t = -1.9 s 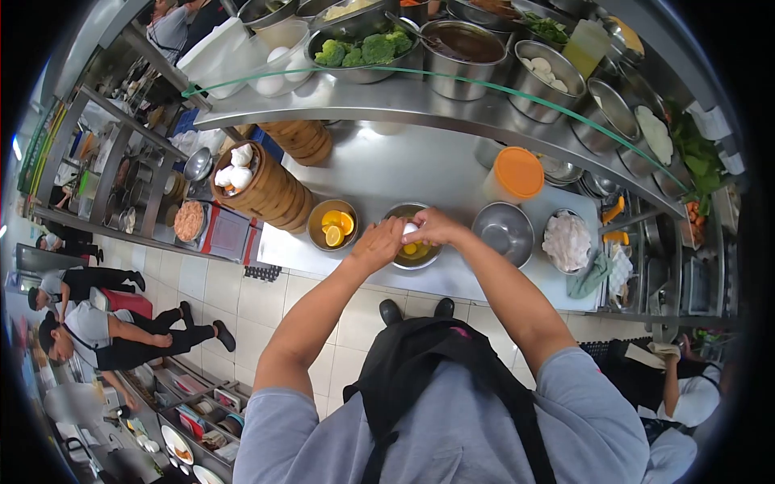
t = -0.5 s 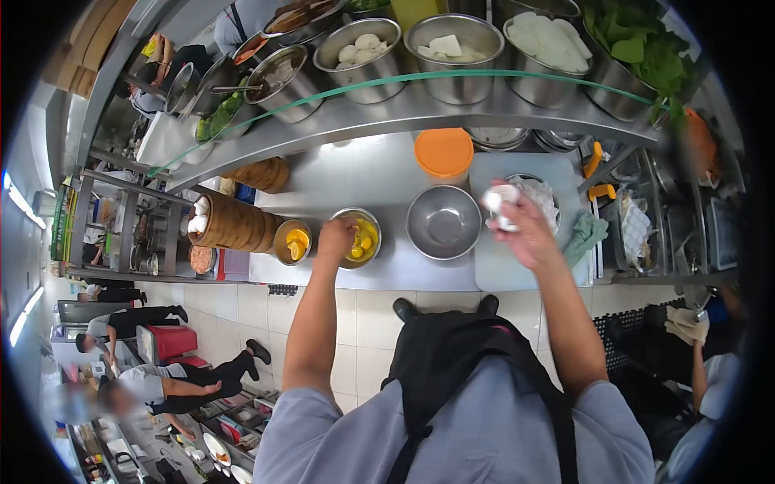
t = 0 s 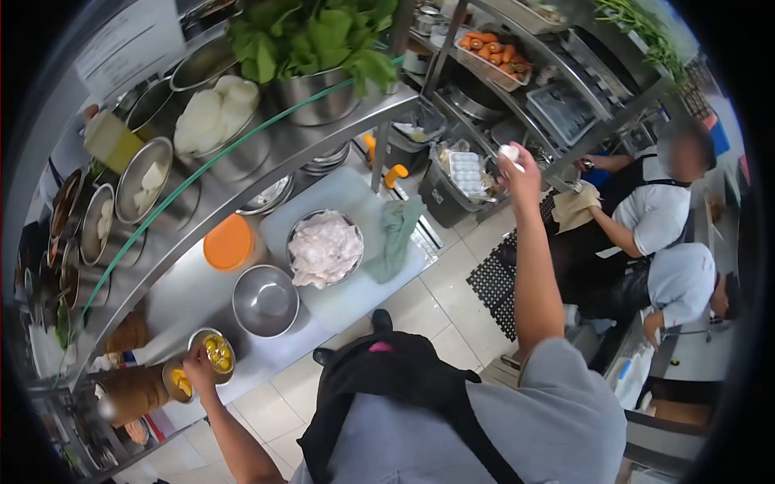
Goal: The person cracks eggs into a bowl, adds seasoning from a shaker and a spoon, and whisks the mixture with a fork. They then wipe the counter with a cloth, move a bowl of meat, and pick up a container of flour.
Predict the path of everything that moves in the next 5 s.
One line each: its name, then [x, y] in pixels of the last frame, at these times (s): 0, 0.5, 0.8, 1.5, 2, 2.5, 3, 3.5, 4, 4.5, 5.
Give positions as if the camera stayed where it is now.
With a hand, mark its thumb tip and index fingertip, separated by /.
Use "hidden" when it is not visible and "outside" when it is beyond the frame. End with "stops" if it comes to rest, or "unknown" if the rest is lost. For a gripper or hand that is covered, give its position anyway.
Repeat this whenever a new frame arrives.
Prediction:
white egg: hidden hidden hidden hidden [62, 417] [212, 414] [198, 388] [197, 362] [185, 356] [186, 363] [211, 346]
left hand: [201, 345]/[200, 342] [180, 371]/[179, 368] [74, 401]/[73, 399] [64, 342]/[63, 335] [66, 428]/[54, 403] [213, 412]/[206, 410] [202, 390]/[187, 383] [198, 369]/[186, 356] [183, 372]/[172, 362] [192, 368]/[178, 359] [213, 369]/[208, 370]
right hand: [500, 153]/[510, 140] [510, 181]/[501, 176] [486, 227]/[489, 229] [514, 237]/[510, 228] [276, 272]/[276, 252] [178, 371]/[177, 366] [197, 388]/[199, 377] [197, 372]/[200, 357] [191, 366]/[186, 344] [185, 363]/[191, 359] [211, 351]/[207, 335]

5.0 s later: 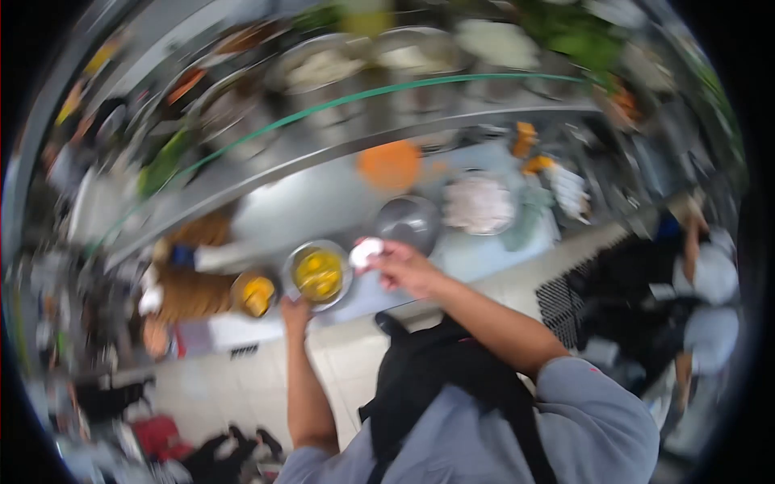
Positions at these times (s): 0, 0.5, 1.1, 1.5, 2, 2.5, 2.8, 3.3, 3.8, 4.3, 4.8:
steel bowl of eggs: [317, 275] [330, 283] [583, 229] [620, 184] [612, 130] [587, 77] [576, 63] [563, 55] [565, 45] stops
left hand: [306, 291]/[295, 291] [318, 305]/[312, 294] [567, 227]/[565, 224] [617, 166]/[613, 165] [587, 81]/[580, 76] [575, 47]/[577, 44] [569, 31]/[568, 31] [558, 17]/[558, 19] [561, 22]/[561, 23] [557, 21]/[559, 24] [554, 9]/[555, 12]
right hand: [369, 256]/[359, 241] [611, 200]/[604, 208] [619, 209]/[613, 207] [642, 187]/[639, 182] [633, 134]/[632, 129] [601, 73]/[601, 70] [591, 62]/[593, 60] [576, 56]/[578, 55] [574, 43]/[577, 44] stops

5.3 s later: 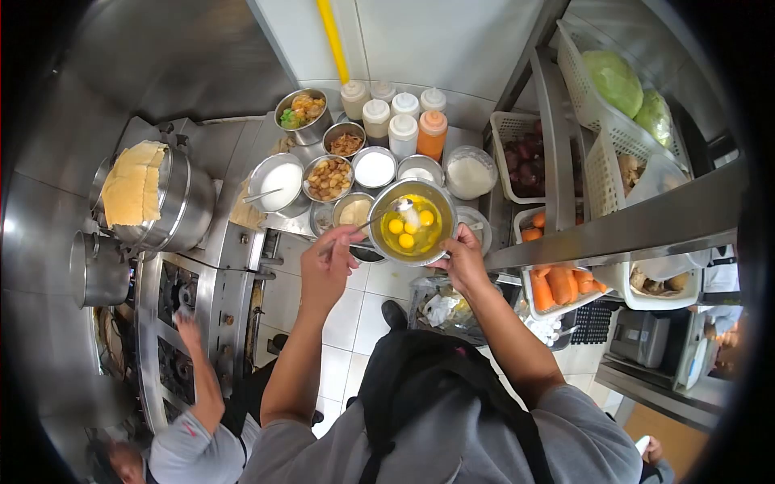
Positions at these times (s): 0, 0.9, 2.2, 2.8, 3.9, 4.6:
steel bowl of eggs: [412, 223] [436, 243] [438, 252] [452, 292] [447, 275] [454, 287]
small metal spoon: [384, 215] [345, 226] [367, 223] [387, 227] [399, 217] [388, 235]
left hand: [345, 234]/[352, 226] [322, 231]/[327, 228] [360, 229]/[365, 221] [366, 224]/[372, 223] [367, 242]/[376, 236] [333, 232]/[319, 209]
right hand: [440, 239]/[448, 235] [463, 261]/[472, 259] [463, 272]/[473, 271] [471, 316]/[480, 315] [465, 297]/[473, 296] [473, 311]/[481, 309]

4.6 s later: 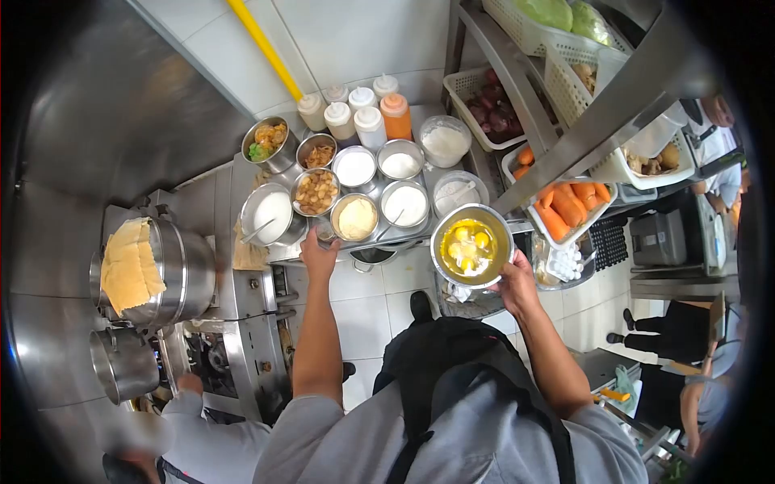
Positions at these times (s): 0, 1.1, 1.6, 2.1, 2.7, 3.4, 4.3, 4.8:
steel bowl of eggs: [471, 247] [444, 225] [438, 236] [447, 260] [615, 277] [677, 275] [683, 291] [694, 303]
metal seasoning shaker: [322, 231] [427, 207] [415, 223] hidden hidden hidden hidden hidden
metal fork: hidden hidden hidden hidden hidden hidden [662, 186] [711, 282]
left hand: [338, 241]/[316, 225] [407, 213]/[425, 198] [410, 232]/[411, 205] [333, 246]/[312, 239] [326, 253]/[315, 244] [644, 190]/[641, 187] [659, 192]/[658, 190] [711, 284]/[710, 284]
right hand: [497, 263]/[504, 258] [470, 241]/[478, 236] [465, 250]/[472, 245] [480, 271]/[479, 257] [621, 302]/[627, 297] [679, 295]/[681, 291] [681, 310]/[684, 311] [690, 319]/[692, 322]

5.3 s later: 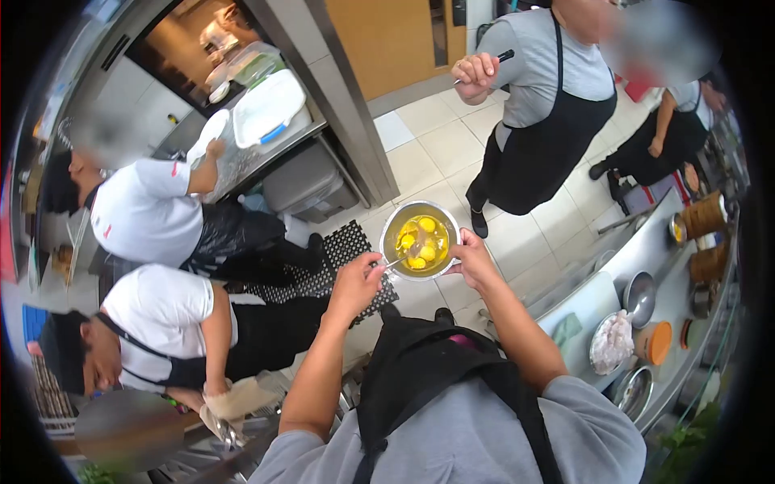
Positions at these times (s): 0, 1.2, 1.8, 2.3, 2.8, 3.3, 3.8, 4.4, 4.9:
steel bowl of eggs: [420, 240] [422, 231] [432, 240] [444, 244] [448, 245] [444, 245] stops
metal fork: [391, 264] [389, 244] [401, 251] [413, 242] [413, 244] [415, 255] [404, 241] [408, 256] [406, 243]
left hand: [382, 262]/[381, 267] [375, 235]/[378, 238] [383, 239]/[385, 241] [396, 232]/[397, 237] [402, 239]/[403, 243] [397, 240]/[397, 243] [395, 242]/[393, 244] [392, 246]/[393, 251] [391, 240]/[393, 243]
right hand: [446, 247]/[450, 240] [444, 247]/[454, 246] [453, 257]/[462, 254] [465, 261]/[474, 260] [467, 264]/[476, 263] [463, 263]/[473, 262] [459, 262]/[466, 257] stops

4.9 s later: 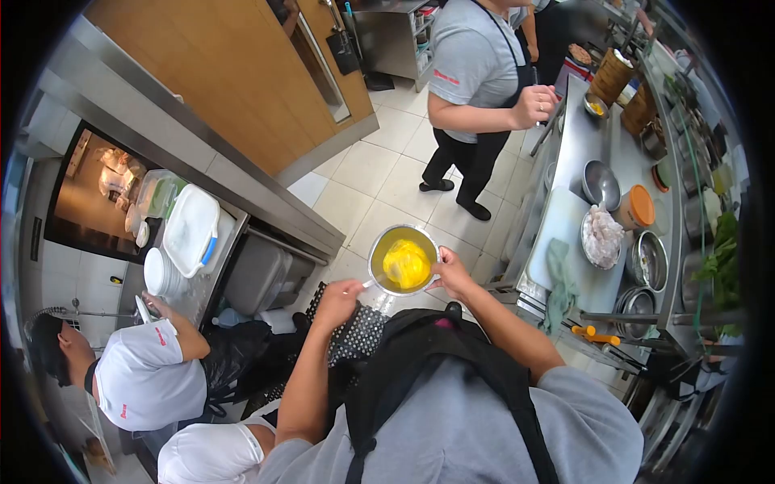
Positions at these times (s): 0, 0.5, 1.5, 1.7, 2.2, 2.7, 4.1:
steel bowl of eggs: [403, 260] [403, 261] [410, 254] [407, 252] [414, 246] [426, 247] [411, 231]
metal fork: [375, 280] [376, 267] [393, 283] [391, 279] [398, 279] [407, 266] [386, 239]
left hand: [361, 285]/[365, 286] [361, 283]/[364, 284] [381, 286]/[381, 289] [373, 281]/[374, 282] [384, 283]/[385, 284] [393, 275]/[392, 278] [376, 249]/[378, 251]
right hand: [428, 264]/[434, 257] [428, 265]/[436, 259] [435, 262]/[441, 255] [434, 261]/[439, 253] [439, 256]/[445, 248] [449, 255]/[459, 249] [435, 241]/[440, 235]

